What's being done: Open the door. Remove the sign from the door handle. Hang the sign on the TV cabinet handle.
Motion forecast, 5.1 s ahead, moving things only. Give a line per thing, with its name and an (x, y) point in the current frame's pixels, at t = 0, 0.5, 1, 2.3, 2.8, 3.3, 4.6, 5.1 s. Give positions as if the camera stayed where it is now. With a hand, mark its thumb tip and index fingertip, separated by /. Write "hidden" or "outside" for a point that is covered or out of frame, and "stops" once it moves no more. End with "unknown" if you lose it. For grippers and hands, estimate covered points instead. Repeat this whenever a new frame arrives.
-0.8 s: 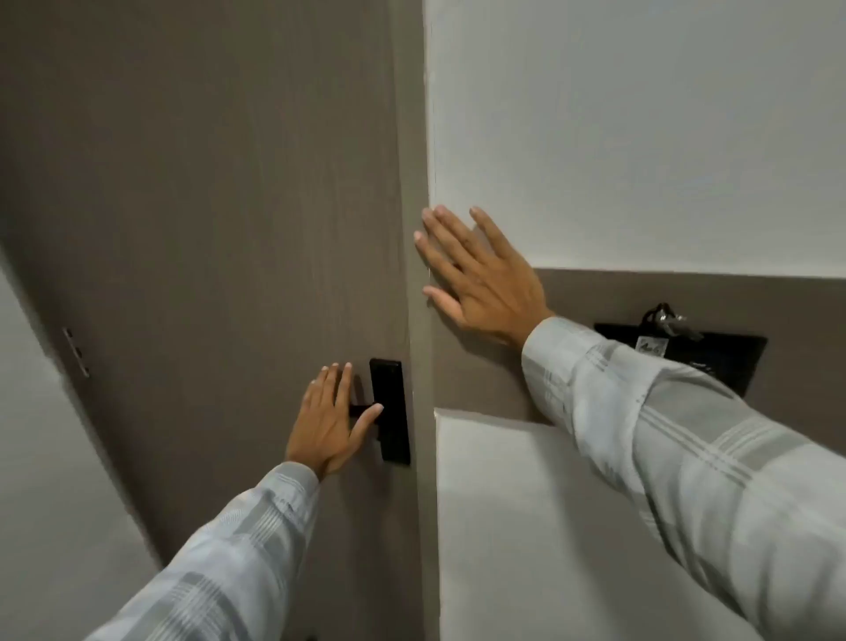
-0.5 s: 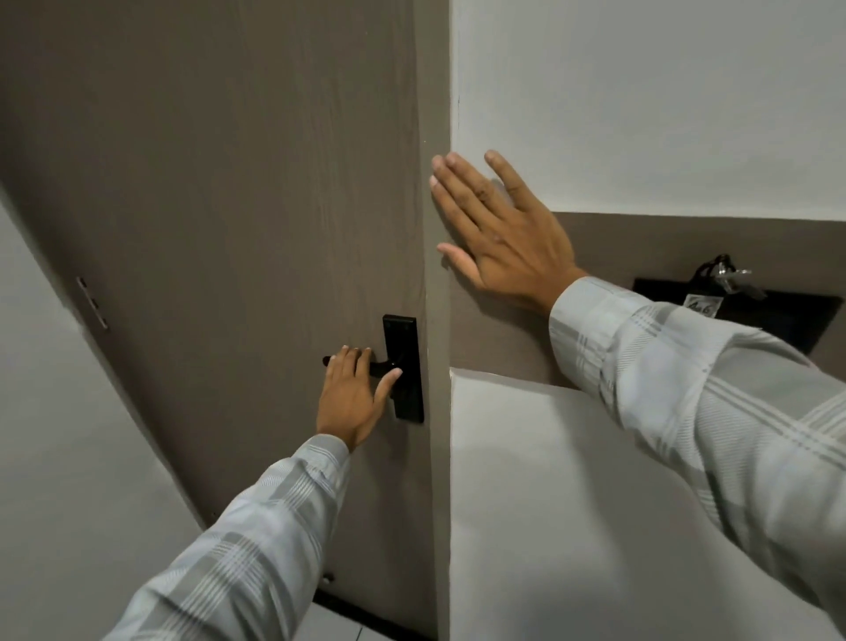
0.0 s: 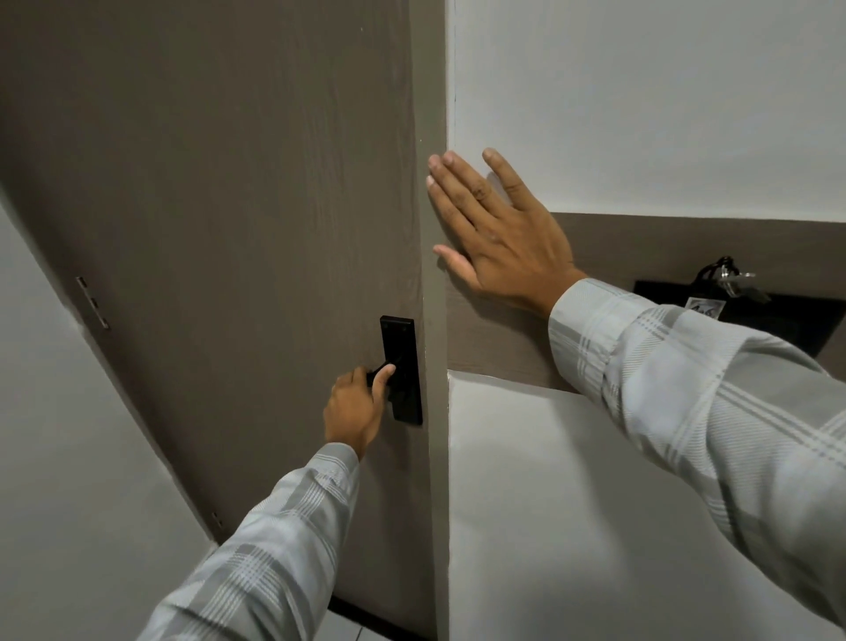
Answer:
brown wooden door with black lever handle: (264, 271) (253, 273) (239, 280) (61, 368) (77, 380) (120, 380) stops
white do-not-disturb sign: hidden hidden hidden (231, 576) (240, 542) (252, 500) outside outside
left hand: (386, 367)/(370, 385) (375, 381)/(363, 395) (356, 405)/(338, 406) (174, 624)/(19, 560) outside/(67, 605) outside/(230, 618) outside outside
right hand: (434, 239)/(434, 163) (436, 241)/(436, 165) (457, 276)/(453, 209) outside/(211, 619) (265, 508)/(259, 516) (274, 480)/(262, 484) outside outside

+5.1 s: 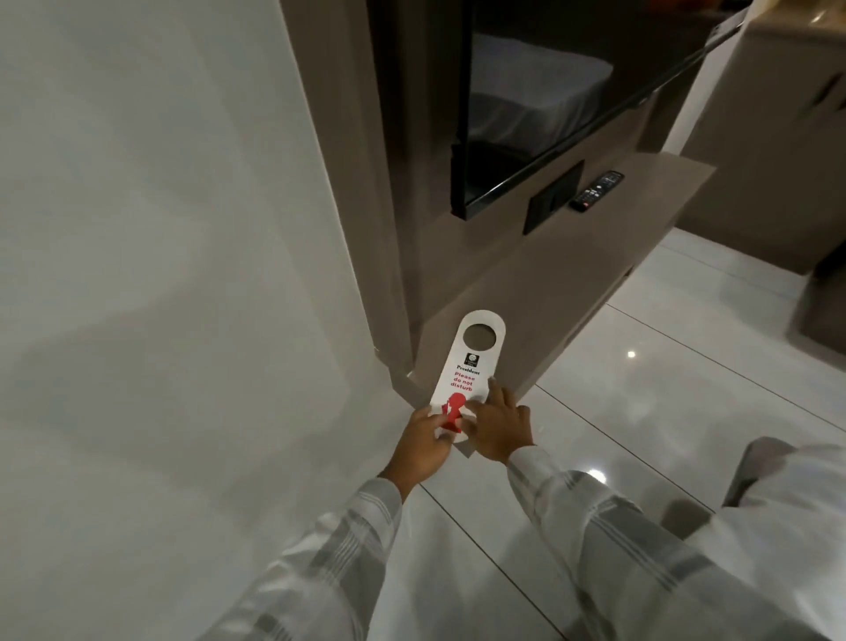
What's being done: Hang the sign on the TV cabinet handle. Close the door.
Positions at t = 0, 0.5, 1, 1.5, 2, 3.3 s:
left hand: (455, 429)/(455, 413) (304, 479)/(294, 425) outside unknown
right hand: (461, 415)/(467, 404) (355, 434)/(359, 404) outside unknown

